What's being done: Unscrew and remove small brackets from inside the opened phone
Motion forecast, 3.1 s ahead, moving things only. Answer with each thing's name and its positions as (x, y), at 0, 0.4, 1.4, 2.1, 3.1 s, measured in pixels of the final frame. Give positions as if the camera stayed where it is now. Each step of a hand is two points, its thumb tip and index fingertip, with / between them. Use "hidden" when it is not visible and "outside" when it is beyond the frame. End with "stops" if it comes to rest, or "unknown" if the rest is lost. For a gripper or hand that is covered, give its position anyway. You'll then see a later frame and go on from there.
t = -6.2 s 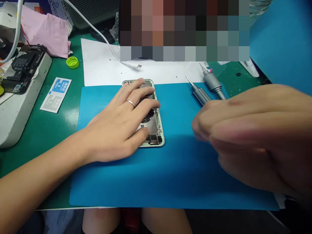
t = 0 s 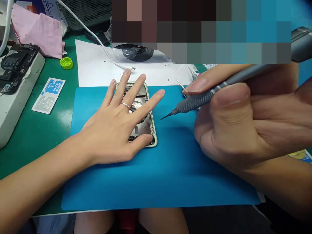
left hand: (149, 136)/(165, 93) (145, 124)/(156, 80) (145, 180)/(126, 141) (155, 182)/(126, 137) (137, 176)/(128, 150)

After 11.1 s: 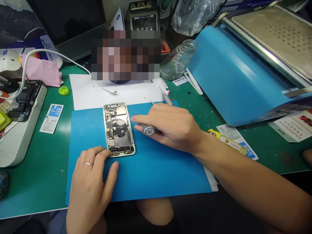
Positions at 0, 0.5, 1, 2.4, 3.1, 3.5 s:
gray screwdriver with fluted grip: hidden hidden (153, 110) (140, 115) stops
gray screwdriver with ringed grip: (145, 129) (137, 119) (134, 118) stops
gray screwdriver with thick grip: (167, 99) (167, 99) (167, 99) (167, 99) (168, 102) (168, 108)
left hand: (114, 161)/(113, 154) (113, 162)/(113, 157) (113, 163)/(114, 157) (112, 164)/(110, 156) (110, 162)/(111, 161) (108, 163)/(111, 166)
right hand: (137, 125)/(132, 122) (141, 122)/(131, 121) (155, 112)/(147, 105) (143, 116)/(133, 115) (163, 103)/(166, 96) (164, 103)/(157, 103)

